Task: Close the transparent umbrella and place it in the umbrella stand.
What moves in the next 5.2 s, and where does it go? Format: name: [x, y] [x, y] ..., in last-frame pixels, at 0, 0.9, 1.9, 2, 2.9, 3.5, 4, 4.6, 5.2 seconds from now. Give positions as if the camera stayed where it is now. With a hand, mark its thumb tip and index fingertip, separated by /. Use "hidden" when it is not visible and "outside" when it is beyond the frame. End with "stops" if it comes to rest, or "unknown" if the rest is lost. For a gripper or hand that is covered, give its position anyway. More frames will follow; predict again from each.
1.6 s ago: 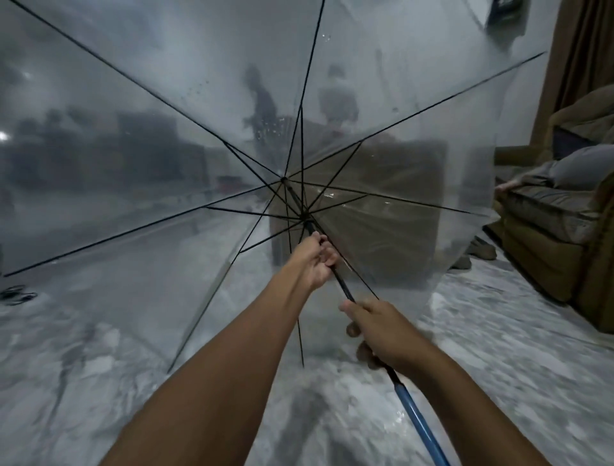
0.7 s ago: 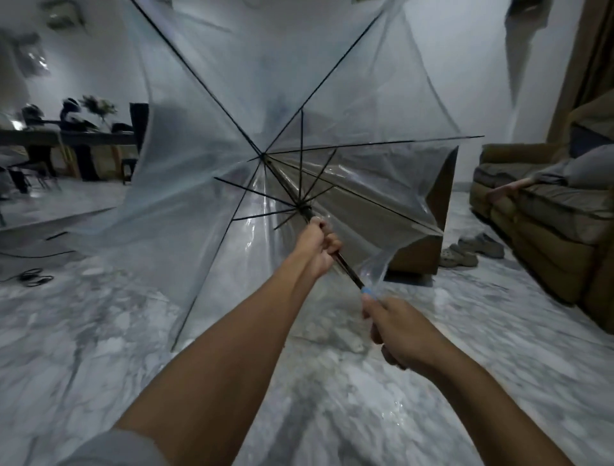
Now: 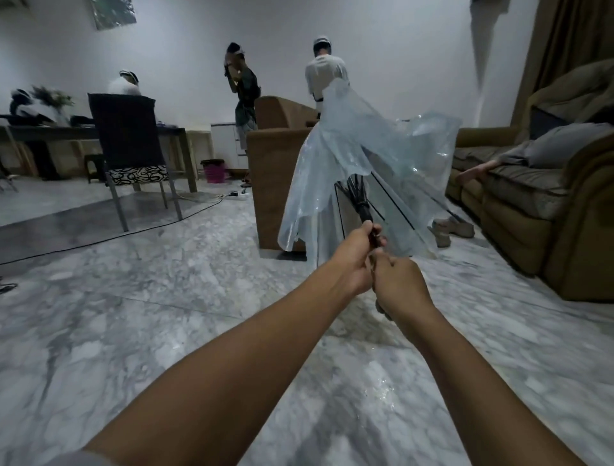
transparent umbrella with blue handle: [350, 173] [360, 199] [318, 198] [316, 177] hidden hidden hidden hidden hidden
left hand: [368, 226]/[382, 235] [395, 290]/[395, 300] [327, 231]/[335, 199] [331, 197]/[344, 167] unknown
right hand: [378, 247]/[374, 275] [405, 255]/[406, 286] [432, 214]/[450, 223] [469, 159]/[494, 150] unknown

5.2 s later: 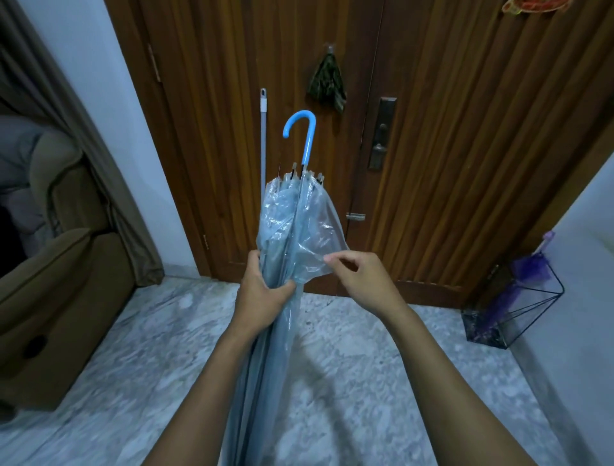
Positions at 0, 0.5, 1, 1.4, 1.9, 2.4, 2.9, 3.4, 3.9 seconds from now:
transparent umbrella with blue handle: [276, 322] [263, 336] [248, 340] [247, 342] [241, 342] [238, 336] [240, 325] [243, 319] [237, 328]
left hand: [300, 277]/[279, 252] [287, 288]/[266, 264] [273, 289]/[253, 267] [269, 292]/[250, 268] [266, 287]/[245, 266] [258, 281]/[239, 263] [253, 285]/[250, 254] [242, 255]/[218, 247] [269, 281]/[255, 238]
right hand: [326, 254]/[321, 262] [293, 260]/[299, 257] [283, 272]/[291, 282] [288, 263]/[283, 265] [276, 273]/[281, 283] [284, 269]/[272, 275] [277, 261]/[273, 271] [268, 245]/[269, 253] [253, 244]/[253, 253]

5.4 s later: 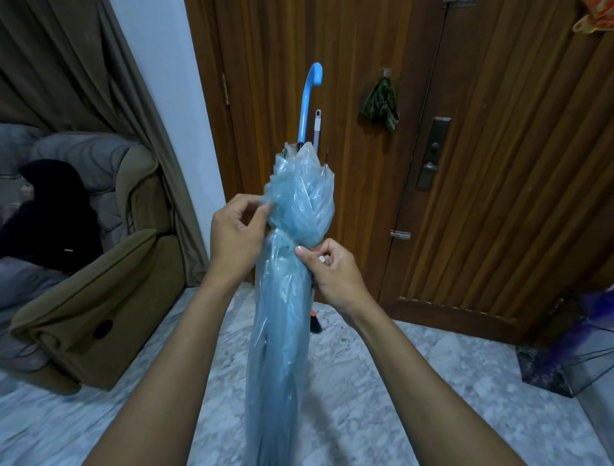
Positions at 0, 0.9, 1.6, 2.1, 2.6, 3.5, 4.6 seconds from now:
transparent umbrella with blue handle: [285, 298] [280, 303] [289, 310] [290, 314] [271, 310] [283, 300] [291, 284]
left hand: [271, 202]/[275, 204] [268, 205]/[273, 209] [289, 254]/[289, 232] [306, 258]/[280, 224] [303, 268]/[290, 229] [315, 284]/[293, 237] [309, 273]/[299, 247]
right hand: [297, 247]/[310, 255] [288, 249]/[301, 258] [302, 245]/[307, 258] [309, 250]/[317, 259] [301, 244]/[307, 250] [292, 239]/[293, 244] [306, 239]/[308, 241]

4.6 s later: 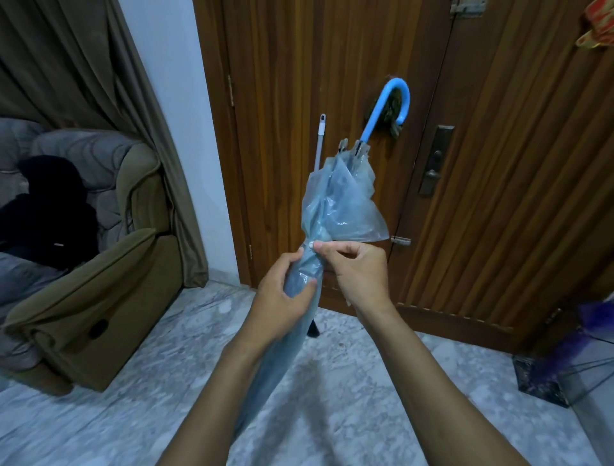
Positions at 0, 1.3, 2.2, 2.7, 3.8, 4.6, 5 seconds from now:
transparent umbrella with blue handle: [299, 288] [299, 294] [291, 305] [291, 293] [281, 307] [287, 310] [294, 311]
left hand: [317, 277]/[308, 251] [297, 268]/[301, 250] [299, 287]/[294, 258] [290, 269]/[288, 244] [298, 268]/[294, 240] [305, 271]/[298, 240] [312, 273]/[309, 244]
right hand: [316, 243]/[317, 245] [312, 241]/[317, 250] [306, 259]/[309, 262] [303, 251]/[310, 252] [305, 250]/[299, 252] [308, 253]/[312, 254] [315, 258]/[302, 260]

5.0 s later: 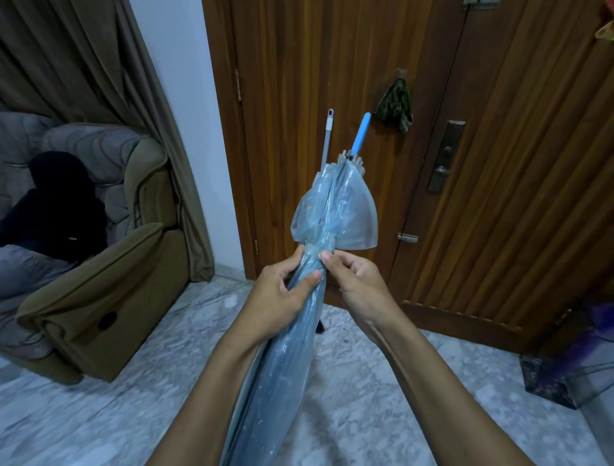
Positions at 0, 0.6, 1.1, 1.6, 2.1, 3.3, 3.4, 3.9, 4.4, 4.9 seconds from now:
transparent umbrella with blue handle: [301, 307] [355, 296] [537, 310] outside outside outside outside outside outside outside
left hand: [320, 270]/[317, 240] [368, 297]/[371, 264] [558, 329]/[549, 288] outside outside outside outside outside outside outside
right hand: [324, 254]/[310, 256] [361, 254]/[382, 238] [558, 273]/[563, 267] outside outside outside outside outside outside outside

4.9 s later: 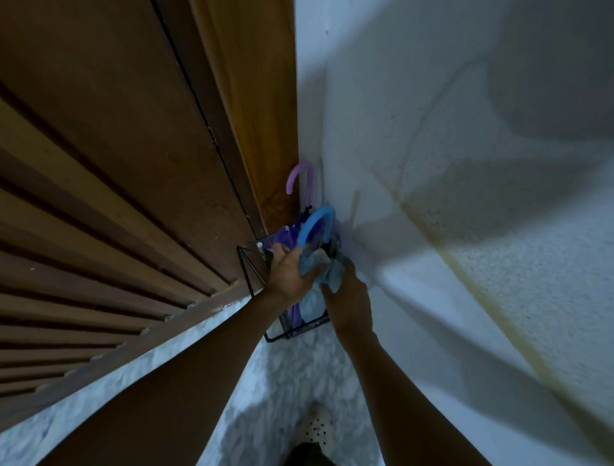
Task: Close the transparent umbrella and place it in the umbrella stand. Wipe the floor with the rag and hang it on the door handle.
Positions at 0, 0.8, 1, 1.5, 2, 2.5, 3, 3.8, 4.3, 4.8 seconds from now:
transparent umbrella with blue handle: [319, 277] [264, 365] stops
left hand: [329, 264]/[315, 251] [142, 274]/[161, 263] unknown
right hand: [321, 280]/[337, 260] [215, 266]/[223, 264] unknown

